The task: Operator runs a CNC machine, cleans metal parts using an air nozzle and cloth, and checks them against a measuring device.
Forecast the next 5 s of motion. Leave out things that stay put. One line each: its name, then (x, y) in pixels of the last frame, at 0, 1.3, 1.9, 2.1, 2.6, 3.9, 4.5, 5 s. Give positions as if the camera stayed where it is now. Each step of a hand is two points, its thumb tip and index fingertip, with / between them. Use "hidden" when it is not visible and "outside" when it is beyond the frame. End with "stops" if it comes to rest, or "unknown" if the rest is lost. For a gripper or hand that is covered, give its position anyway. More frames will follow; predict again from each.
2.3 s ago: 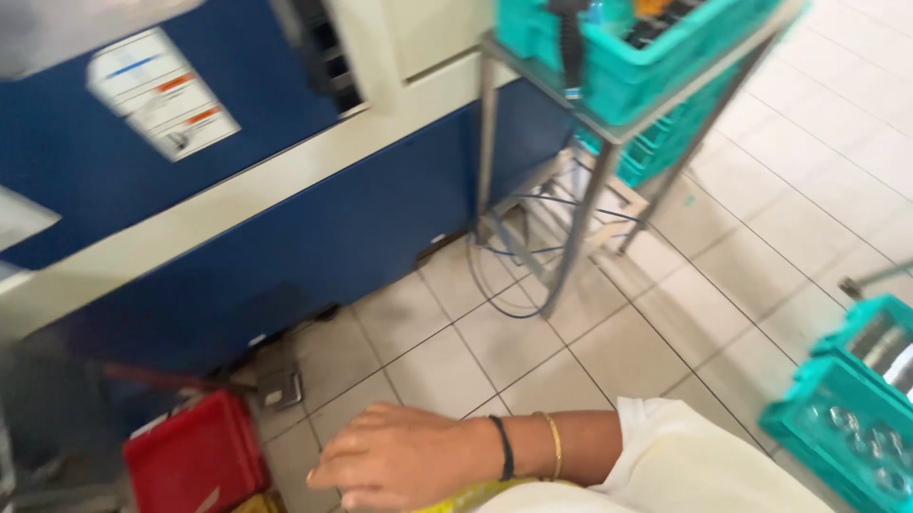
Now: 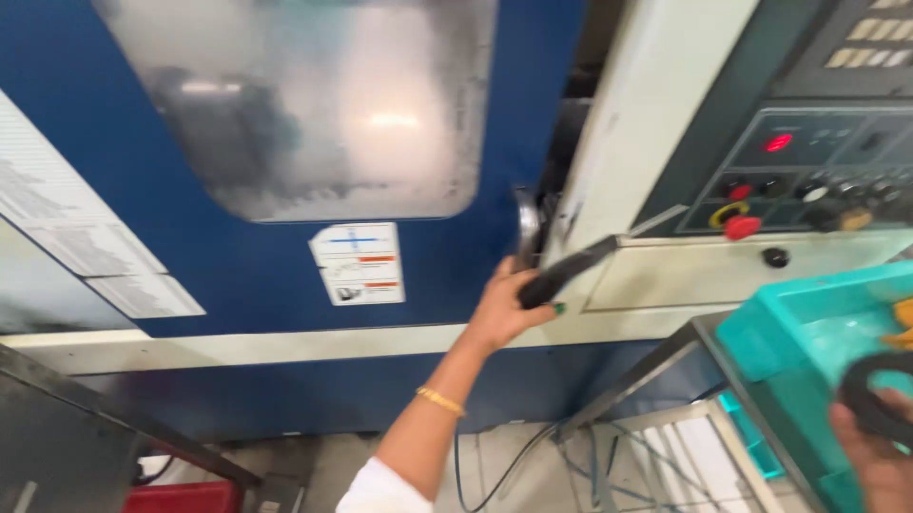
black air blow gun with metal nozzle: (568, 271) (240, 264) (294, 113) (300, 111) (320, 136) (320, 147) (312, 135) (315, 161)
blue sliding CNC door with window: (314, 150) outside (43, 111) stops
black metal ring part: (882, 398) (412, 223) (373, 136) (358, 121) (314, 98) (313, 103) (313, 102) (308, 132)
black metal ring part: hidden (296, 123) (296, 123) (296, 123) (296, 123) (291, 130) (312, 145) (327, 157)
left hand: (556, 313)/(544, 281) (282, 306)/(244, 270) (334, 180)/(295, 142) (342, 187)/(303, 147) (351, 206)/(316, 169) (355, 218)/(321, 182) (339, 206)/(300, 164) (340, 226)/(304, 188)
right hand: (898, 416)/(864, 412) (431, 219)/(417, 224) (373, 131)/(368, 123) (362, 108)/(350, 109) (332, 80)/(313, 85) (332, 87)/(305, 85) (333, 84)/(305, 79) (305, 134)/(304, 109)

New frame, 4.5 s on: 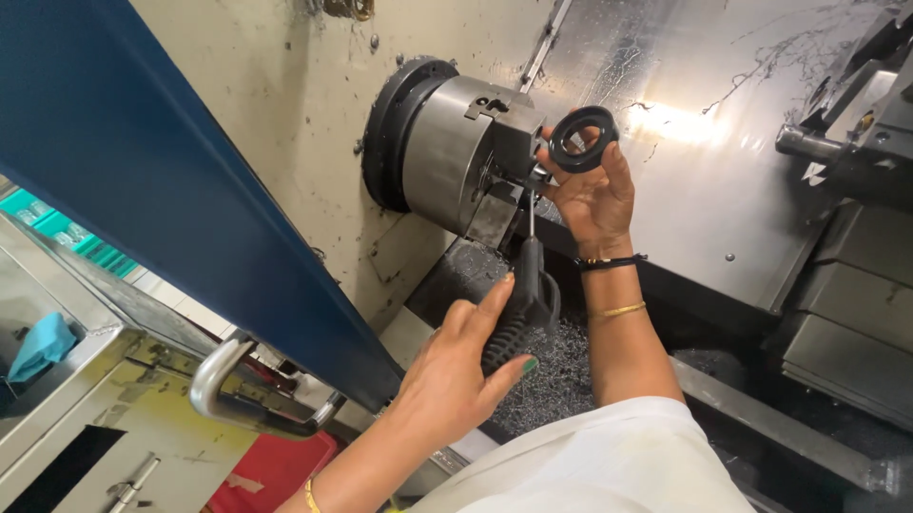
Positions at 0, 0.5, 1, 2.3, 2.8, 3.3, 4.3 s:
black air blow gun with metal nozzle: (524, 296) (515, 317) (533, 285) hidden hidden (310, 293) (419, 282)
blue sliding CNC door with window: (135, 221) (135, 221) (135, 221) (109, 220) (89, 229) (130, 139) (390, 323)
black metal ring part: (582, 138) (557, 167) (549, 173) hidden hidden hidden (572, 228)
black metal ring part: (545, 212) (559, 227) hidden hidden hidden hidden outside
left hand: (524, 366)/(501, 278) (513, 381)/(495, 298) (526, 355)/(509, 269) (329, 327)/(335, 298) (315, 349)/(310, 317) (332, 344)/(306, 297) (423, 363)/(411, 329)
right hand: (621, 146)/(583, 120) (545, 188)/(564, 148) (527, 189)/(556, 156) unknown

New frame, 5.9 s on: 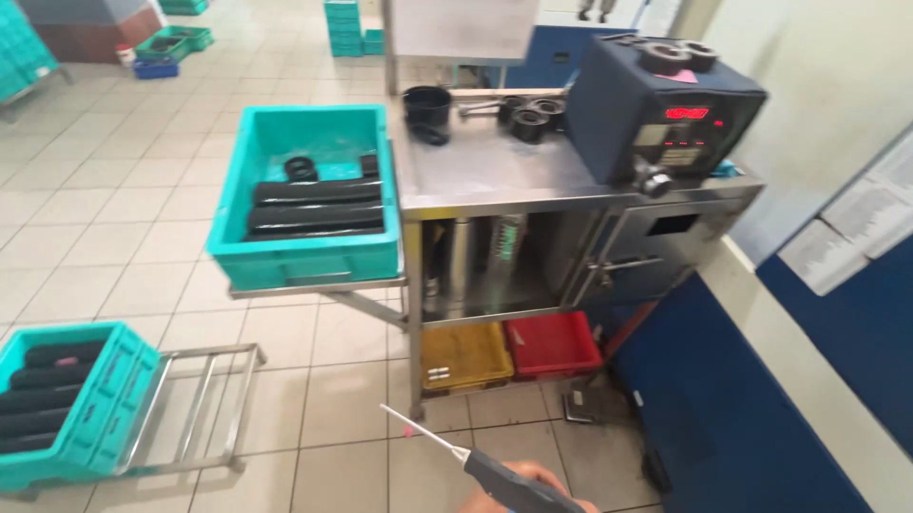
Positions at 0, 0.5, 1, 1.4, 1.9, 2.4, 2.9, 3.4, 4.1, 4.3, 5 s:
black air blow gun with metal nozzle: hidden hidden (501, 500) (493, 507) outside outside hidden hidden hidden hidden hidden
black metal ring part: hidden (312, 473) (350, 442) (345, 435) (421, 434) (522, 482) outside (589, 499) (544, 292) (655, 222) (653, 185)
left hand: (537, 493)/(548, 484) (338, 419)/(347, 433) (351, 448)/(348, 449) (328, 407)/(355, 413) (411, 404)/(427, 425) (520, 445)/(530, 479) outside (572, 489)/(585, 498) (485, 309)/(505, 309) (469, 291)/(483, 294) (485, 279)/(496, 286)

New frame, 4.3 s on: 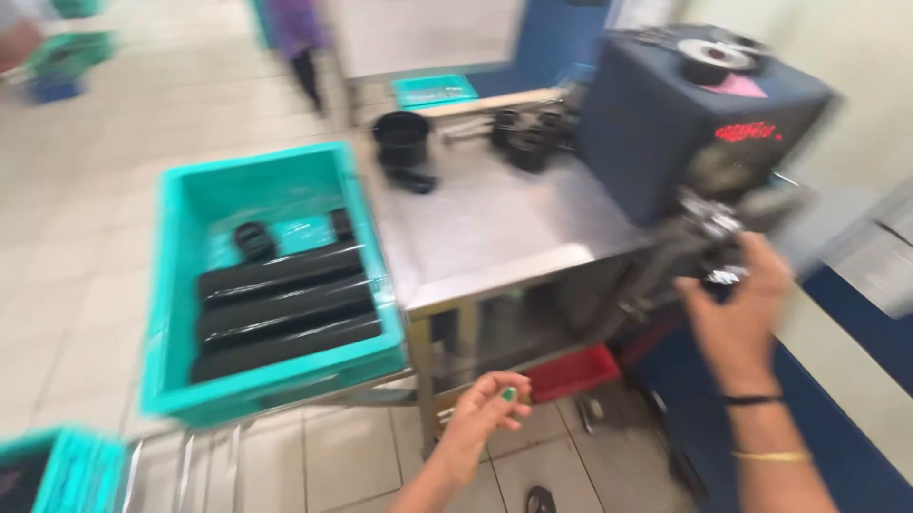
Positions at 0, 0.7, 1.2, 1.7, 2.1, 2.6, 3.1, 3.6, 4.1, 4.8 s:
black metal ring part: (723, 274) (711, 223) (703, 222) (711, 218) (755, 281) (706, 235) (704, 233) (700, 236) (704, 229) (705, 230)
left hand: (509, 390)/(522, 383) (519, 358)/(530, 359) (534, 355)/(545, 359) (605, 304)/(616, 310) (704, 275)/(706, 310) (703, 261)/(686, 241) (708, 254)/(684, 211) (690, 234)/(675, 222) (703, 243)/(679, 225) (691, 255)/(679, 224)
right hand: (679, 284)/(743, 240) (674, 237)/(734, 199) (682, 231)/(725, 187) (679, 226)/(730, 189) (712, 292)/(775, 248) (686, 257)/(727, 218) (684, 259)/(722, 218) (677, 257)/(721, 224) (697, 225)/(706, 237) (691, 284)/(684, 275)

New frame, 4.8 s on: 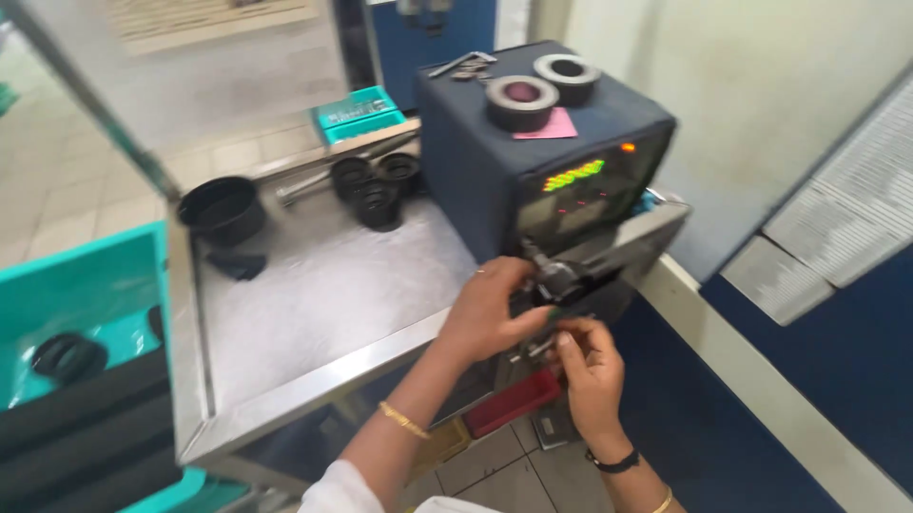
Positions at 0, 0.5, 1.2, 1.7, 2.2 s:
black metal ring part: (559, 281) (560, 282) (556, 336) (183, 292) (165, 312)
left hand: (547, 313)/(534, 275) (540, 304)/(527, 269) (487, 376)/(494, 337) (213, 335)/(190, 309) (164, 313)/(171, 301)
right hand: (563, 337)/(558, 324) (533, 307)/(580, 249) (521, 351)/(548, 305) (391, 428)/(389, 366) (415, 502)/(420, 446)

